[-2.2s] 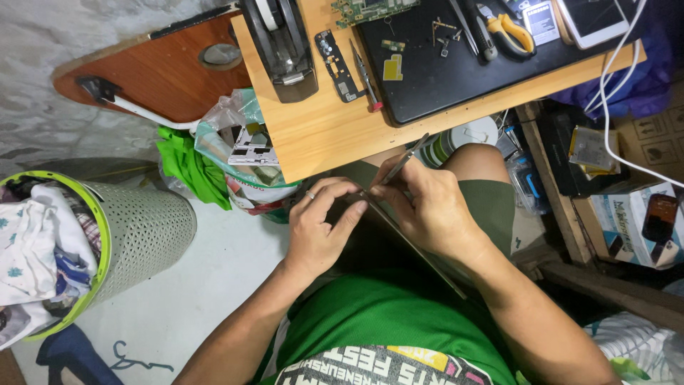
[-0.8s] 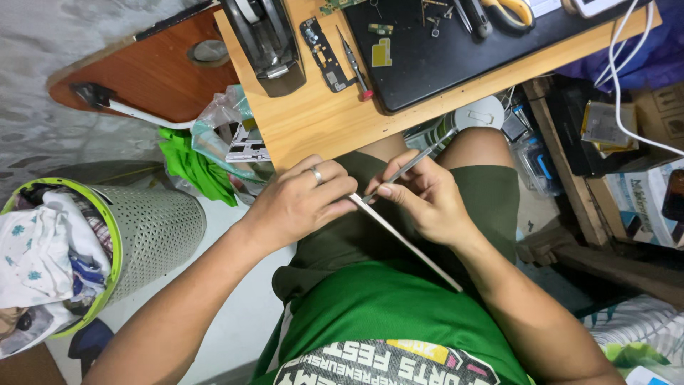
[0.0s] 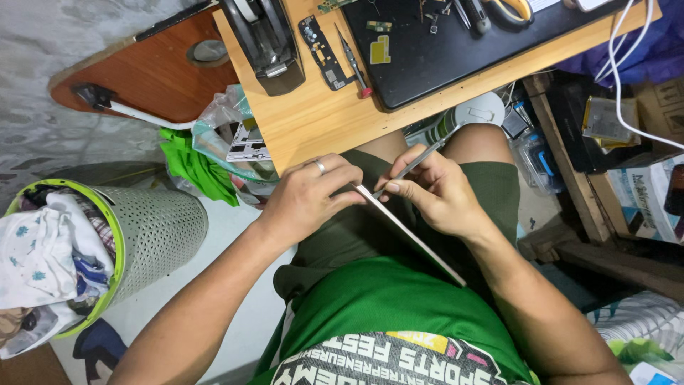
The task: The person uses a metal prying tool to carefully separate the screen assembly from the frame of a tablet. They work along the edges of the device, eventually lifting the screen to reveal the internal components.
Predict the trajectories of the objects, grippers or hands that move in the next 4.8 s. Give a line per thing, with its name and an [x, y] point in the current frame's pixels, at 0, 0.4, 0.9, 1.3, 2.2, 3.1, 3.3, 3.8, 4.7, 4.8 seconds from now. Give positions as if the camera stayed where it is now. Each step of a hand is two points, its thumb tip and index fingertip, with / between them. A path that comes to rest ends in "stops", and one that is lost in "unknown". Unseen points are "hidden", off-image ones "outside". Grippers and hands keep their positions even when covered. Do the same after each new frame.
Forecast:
thin tablet with rose-gold frame: [406, 237] [404, 232] [414, 233] [416, 231] [402, 227] [383, 221] [391, 225] [406, 221] [398, 225] [395, 222]
metal prying tool: [410, 167] [396, 180] [421, 159] [424, 158] [423, 190] [410, 205] [431, 210] [446, 234] [432, 225] [431, 222]
left hand: [362, 201]/[354, 180] [357, 193]/[360, 170] [370, 203]/[366, 182] [374, 201]/[370, 179] [366, 203]/[350, 178] [366, 214]/[335, 188] [375, 221]/[348, 197] [413, 225]/[381, 210] [391, 227]/[366, 205] [389, 222]/[362, 203]
right hand: [391, 184]/[394, 175] [378, 199]/[382, 189] [399, 180]/[400, 172] [402, 180]/[403, 172] [410, 204]/[403, 200] [387, 231]/[383, 216] [404, 242]/[393, 216] [420, 237]/[414, 221] [405, 236]/[398, 221] [404, 235]/[397, 222]

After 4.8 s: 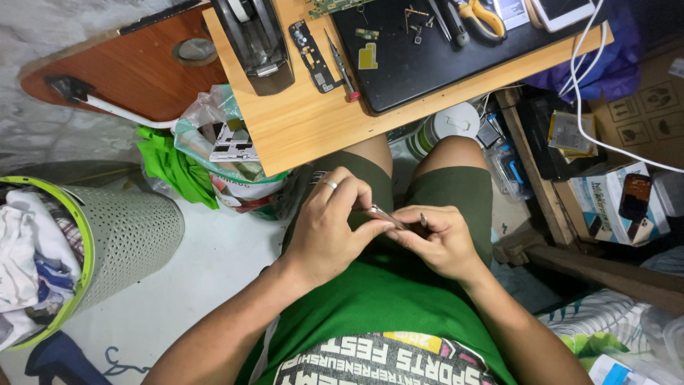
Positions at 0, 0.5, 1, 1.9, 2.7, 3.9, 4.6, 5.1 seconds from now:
thin tablet with rose-gold frame: [391, 221] [390, 229] [398, 226] [435, 214] [469, 250] [385, 202] [374, 204] [376, 208]
metal prying tool: [422, 221] [424, 233] [471, 233] hidden [502, 219] hidden [459, 215] [448, 234]
left hand: [387, 220]/[363, 202] [379, 230]/[353, 211] [358, 217]/[371, 201] [429, 234]/[429, 166] [469, 274]/[453, 189] [377, 200]/[359, 207] [361, 197]/[344, 216] [364, 201]/[349, 221]
right hand: [397, 234]/[390, 222] [395, 244]/[395, 226] [442, 240]/[443, 232] [444, 181]/[427, 183] [478, 233]/[463, 215] [420, 204]/[414, 193] [428, 209]/[427, 201] [424, 220]/[426, 211]

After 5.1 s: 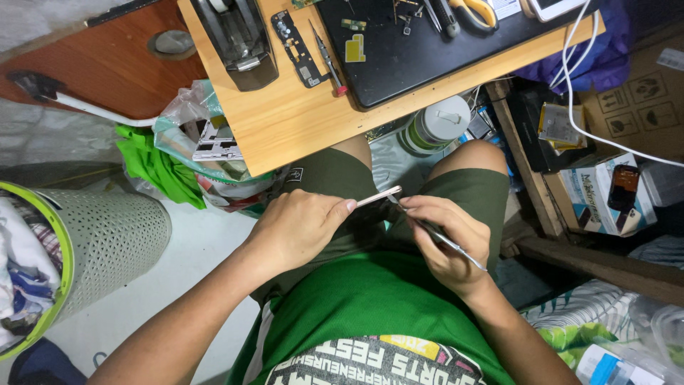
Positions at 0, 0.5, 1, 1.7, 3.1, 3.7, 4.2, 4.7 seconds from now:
thin tablet with rose-gold frame: [363, 207] [361, 209] [359, 211] [365, 215] [336, 215] stops
metal prying tool: [438, 234] [433, 236] [425, 247] [395, 169] [433, 192] [429, 221] [424, 229] [412, 169]
left hand: [351, 201]/[336, 221] [350, 204]/[338, 225] [348, 207]/[337, 228] [354, 213]/[337, 231] [268, 194]/[281, 211] [271, 196]/[284, 212] [273, 198]/[285, 216] [272, 198]/[287, 217]
right hand: [413, 219]/[415, 210] [408, 219]/[408, 211] [396, 214]/[395, 214] [394, 188]/[387, 176] [403, 201]/[402, 196] [399, 209]/[401, 208] [395, 216]/[396, 215] [398, 195]/[394, 190]

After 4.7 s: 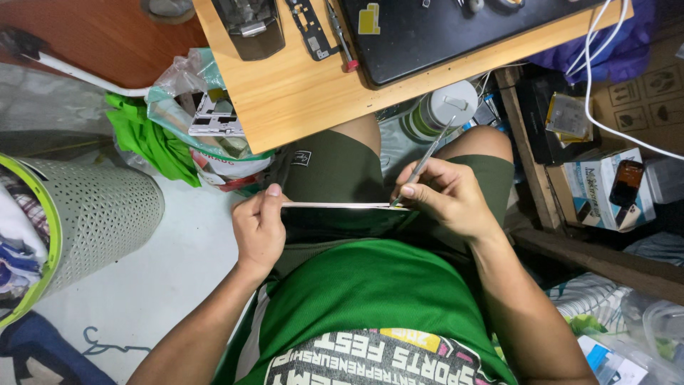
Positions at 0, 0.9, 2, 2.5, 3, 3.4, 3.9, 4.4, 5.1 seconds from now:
thin tablet with rose-gold frame: [342, 212] [337, 212] [338, 213] [340, 217] [339, 213] [337, 214] [341, 216] [348, 224] [346, 223]
metal prying tool: [422, 164] [443, 223] [420, 247] [408, 168] [433, 235] [408, 247] [415, 174] [411, 172] [452, 240]
left hand: [274, 188]/[287, 208] [274, 187]/[286, 209] [280, 190]/[286, 208] [279, 191]/[289, 208] [276, 188]/[288, 206] [279, 190]/[286, 208] [278, 193]/[289, 210] [286, 196]/[297, 215] [288, 196]/[297, 215]
right hand: [406, 190]/[402, 185] [406, 213]/[409, 212] [394, 223]/[391, 217] [396, 198]/[392, 196] [400, 221]/[399, 215] [388, 218]/[386, 213] [399, 199]/[395, 197] [402, 207]/[397, 206] [410, 228]/[411, 225]

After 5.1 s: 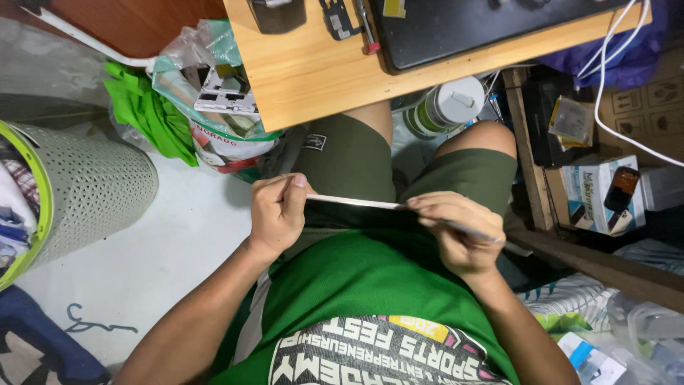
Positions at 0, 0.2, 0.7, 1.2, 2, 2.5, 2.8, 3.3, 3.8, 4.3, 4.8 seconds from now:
metal prying tool: [466, 230] [444, 249] [423, 254] [425, 242] [409, 162] [445, 243] [437, 245] [436, 249] [415, 255] [413, 175] [404, 157]
right hand: [424, 216]/[425, 212] [406, 224]/[410, 218] [396, 222]/[398, 214] [398, 214]/[395, 204] [399, 194]/[394, 194] [405, 226]/[409, 219] [396, 223]/[402, 215] [393, 223]/[400, 219] [393, 223]/[391, 214] [395, 202]/[393, 197] [395, 196]/[390, 190]

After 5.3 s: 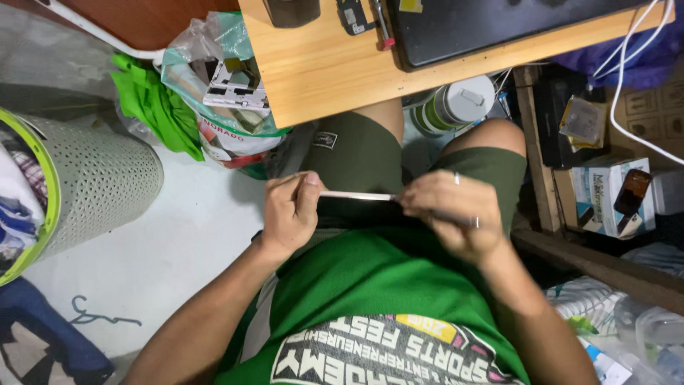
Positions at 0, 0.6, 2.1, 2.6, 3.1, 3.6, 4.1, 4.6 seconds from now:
metal prying tool: [449, 218] [441, 235] [470, 216] [445, 245] [448, 216] [405, 145] [444, 189] [448, 222]
right hand: [417, 210]/[412, 204] [398, 208]/[401, 203] [420, 211]/[433, 204] [402, 208]/[412, 206] [410, 200]/[409, 196] [397, 189]/[395, 180] [411, 199]/[412, 193] [397, 210]/[407, 201]

